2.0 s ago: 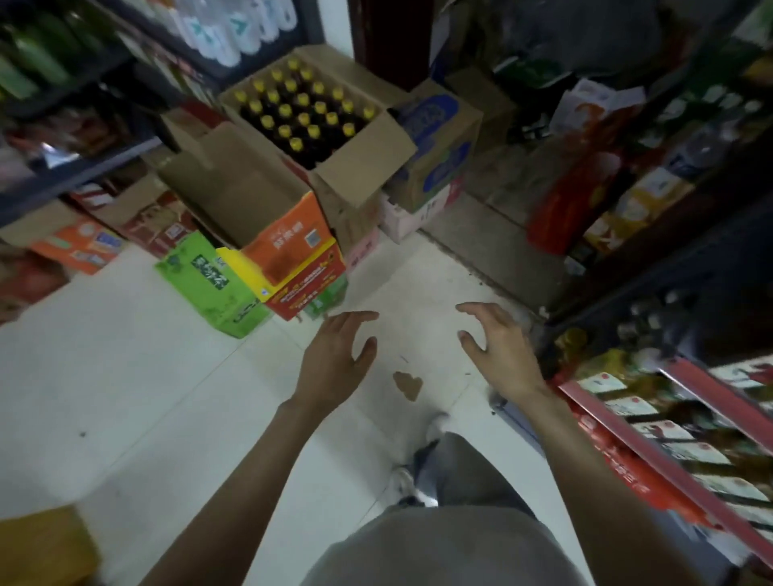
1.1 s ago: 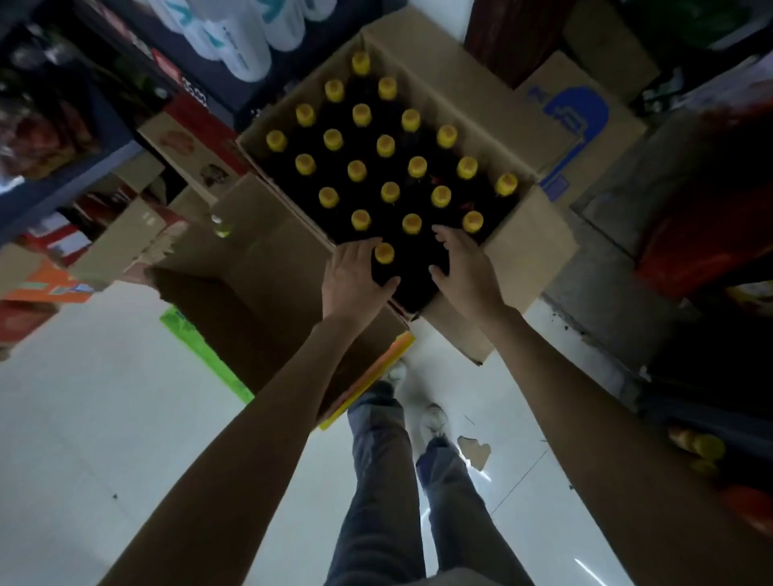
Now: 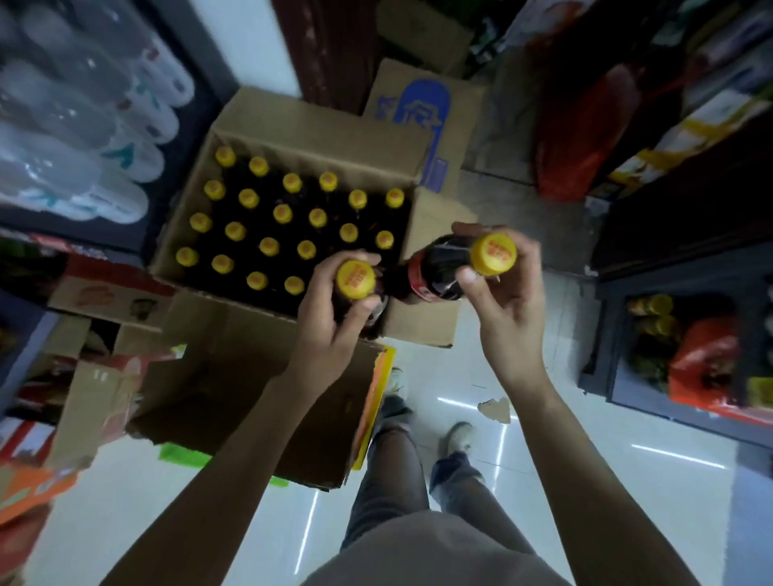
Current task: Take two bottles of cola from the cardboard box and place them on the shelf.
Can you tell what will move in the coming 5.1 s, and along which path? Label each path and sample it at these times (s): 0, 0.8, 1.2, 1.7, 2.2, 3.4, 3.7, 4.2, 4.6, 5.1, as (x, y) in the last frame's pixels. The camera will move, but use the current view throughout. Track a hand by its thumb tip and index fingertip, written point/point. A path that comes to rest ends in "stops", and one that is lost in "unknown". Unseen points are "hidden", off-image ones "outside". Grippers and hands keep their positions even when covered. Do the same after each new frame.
yellow-capped cola bottle: (364, 300) outside outside hidden hidden hidden hidden hidden hidden hidden
yellow-capped cola bottle: (441, 268) outside outside outside hidden hidden outside stops
left hand: (372, 289)/(367, 255) outside outside unknown
right hand: (457, 264)/(477, 230) outside outside unknown

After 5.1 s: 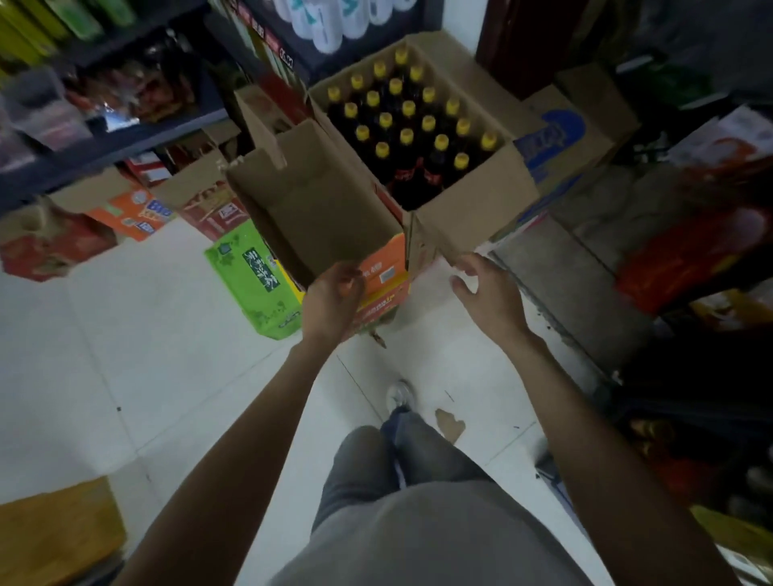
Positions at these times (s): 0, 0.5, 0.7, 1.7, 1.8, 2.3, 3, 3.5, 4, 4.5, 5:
yellow-capped cola bottle: (385, 166) (385, 166) (385, 166) (400, 74) (418, 75) (528, 330) outside hidden hidden hidden hidden
yellow-capped cola bottle: (457, 173) (457, 173) (457, 170) (489, 58) (495, 71) (619, 482) outside hidden hidden hidden hidden
left hand: (360, 279)/(357, 273) (379, 149)/(373, 132) (383, 151)/(381, 132) (404, 58)/(405, 41) (424, 53)/(426, 37) (591, 281)/(586, 287) outside unknown
right hand: (453, 279)/(455, 264) (453, 166)/(462, 146) (455, 166)/(470, 148) (494, 53)/(519, 43) (507, 69)/(535, 53) (704, 485)/(721, 478) outside unknown

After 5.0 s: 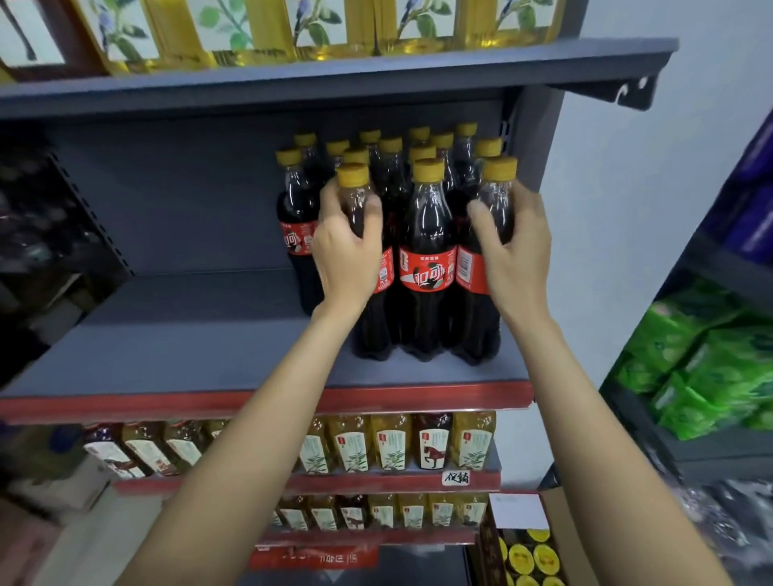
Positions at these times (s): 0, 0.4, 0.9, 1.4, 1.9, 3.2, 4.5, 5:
left hand: (370, 192)/(347, 179) (368, 261)/(321, 216) (42, 571)/(66, 549) outside outside outside outside outside
right hand: (474, 201)/(490, 183) (453, 296)/(473, 261) (122, 530)/(120, 508) outside outside outside outside outside

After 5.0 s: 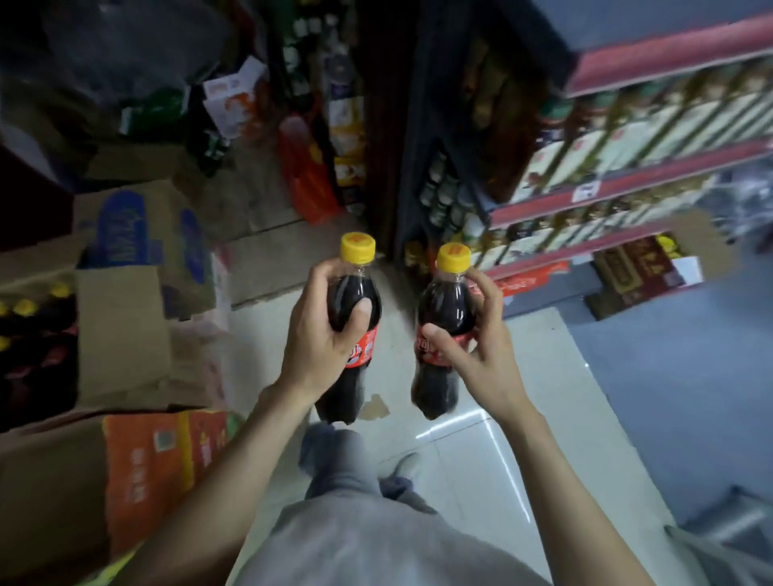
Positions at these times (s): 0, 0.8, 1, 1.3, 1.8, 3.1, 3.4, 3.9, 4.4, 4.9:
yellow-capped cola bottle: (349, 332) outside outside outside outside hidden hidden hidden hidden hidden
yellow-capped cola bottle: (443, 335) outside outside outside outside hidden hidden hidden hidden hidden
left hand: (366, 298)/(356, 265) outside outside outside outside (735, 178)/(698, 173) (432, 408)/(406, 400) (152, 448)/(143, 441) outside (34, 341)/(1, 342)
right hand: (426, 327)/(457, 267) outside outside outside outside (753, 136)/(730, 105) (451, 330)/(422, 312) (214, 349)/(199, 340) (65, 299)/(49, 281) (88, 308)/(77, 290)

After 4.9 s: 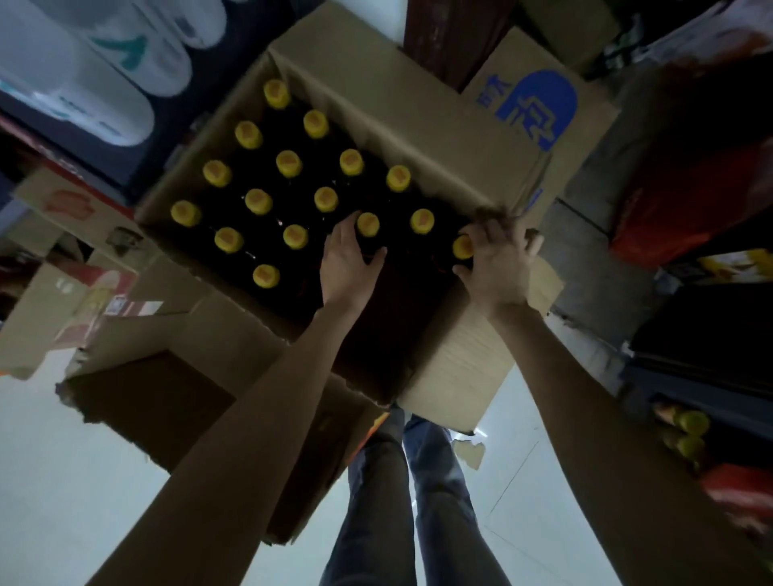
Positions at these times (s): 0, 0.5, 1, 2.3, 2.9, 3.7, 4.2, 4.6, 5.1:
yellow-capped cola bottle: (368, 238) (359, 252) (474, 436) hidden hidden hidden hidden hidden hidden
yellow-capped cola bottle: (457, 255) (462, 256) outside hidden hidden hidden hidden hidden hidden
left hand: (382, 245)/(354, 209) (375, 244)/(359, 218) (518, 424)/(520, 349) unknown
right hand: (459, 266)/(469, 232) (457, 254)/(486, 244) outside unknown

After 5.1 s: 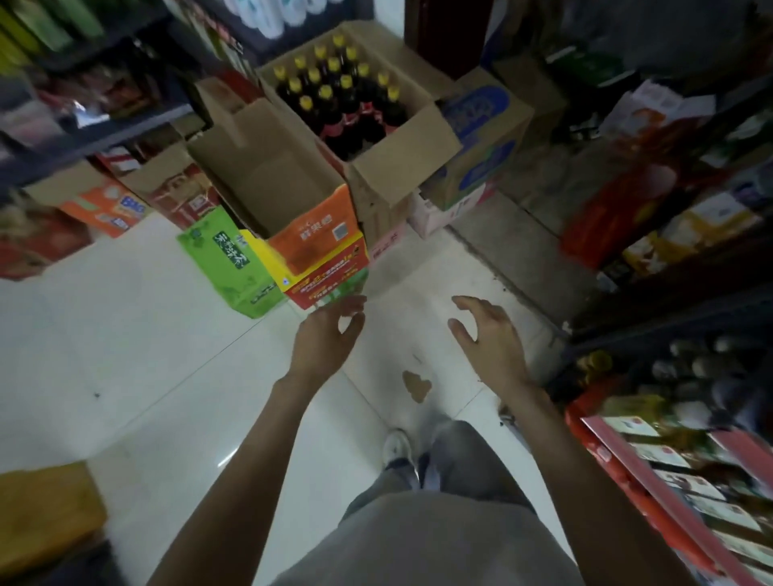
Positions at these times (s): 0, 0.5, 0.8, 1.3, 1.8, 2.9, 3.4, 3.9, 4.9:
yellow-capped cola bottle: (314, 121) (314, 121) (314, 121) (309, 121) (308, 109) (423, 173) (582, 431) outside hidden
yellow-capped cola bottle: (393, 115) (393, 115) (393, 115) (391, 112) (389, 109) (467, 226) outside outside hidden
left hand: (359, 315)/(362, 304) (316, 160)/(316, 158) (311, 116)/(308, 109) (308, 115)/(302, 102) (311, 98)/(306, 95) (451, 129)/(457, 150) (661, 436)/(645, 432) unknown
right hand: (453, 321)/(454, 301) (382, 148)/(389, 137) (370, 103)/(378, 88) (384, 118)/(403, 106) (378, 106)/(403, 101) (487, 218)/(496, 213) outside unknown

